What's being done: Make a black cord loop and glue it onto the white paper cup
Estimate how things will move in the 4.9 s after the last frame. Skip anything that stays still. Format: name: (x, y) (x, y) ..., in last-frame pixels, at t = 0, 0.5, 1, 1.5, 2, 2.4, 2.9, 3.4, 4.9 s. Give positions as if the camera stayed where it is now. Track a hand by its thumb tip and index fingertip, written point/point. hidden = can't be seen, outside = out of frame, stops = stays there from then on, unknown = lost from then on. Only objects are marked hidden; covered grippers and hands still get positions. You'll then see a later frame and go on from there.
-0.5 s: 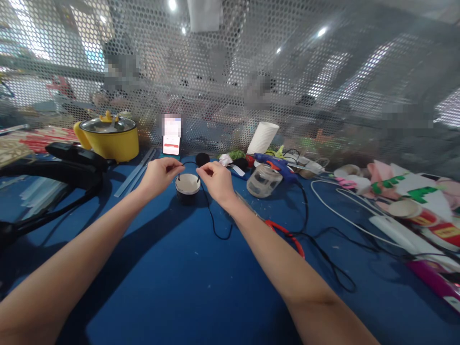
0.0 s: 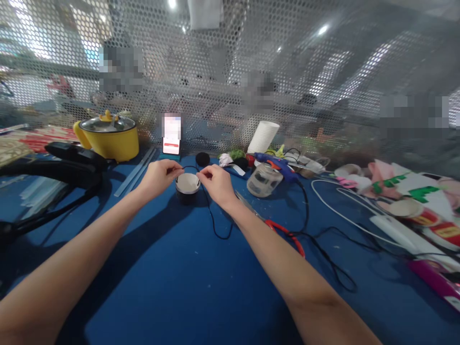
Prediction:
white paper cup with black-wrapped sides: (188, 186) (188, 186) (188, 186) (188, 189) (192, 191) (217, 210) (228, 224) (230, 224) (235, 202)
short black cord loop: (189, 167) (189, 168) (189, 168) (191, 173) (196, 174) (234, 201) (253, 219) (255, 220) (256, 203)
left hand: (182, 170)/(183, 173) (181, 172)/(180, 175) (180, 172)/(181, 175) (181, 176)/(184, 177) (195, 207)/(196, 188) (210, 232)/(220, 207) (219, 252)/(233, 219) (222, 252)/(231, 219) (234, 218)/(234, 223)
right hand: (199, 173)/(199, 178) (200, 176)/(199, 178) (199, 177)/(199, 179) (200, 184)/(202, 187) (205, 190)/(207, 194) (224, 196)/(222, 187) (232, 206)/(228, 205) (232, 202)/(231, 204) (252, 183)/(245, 186)

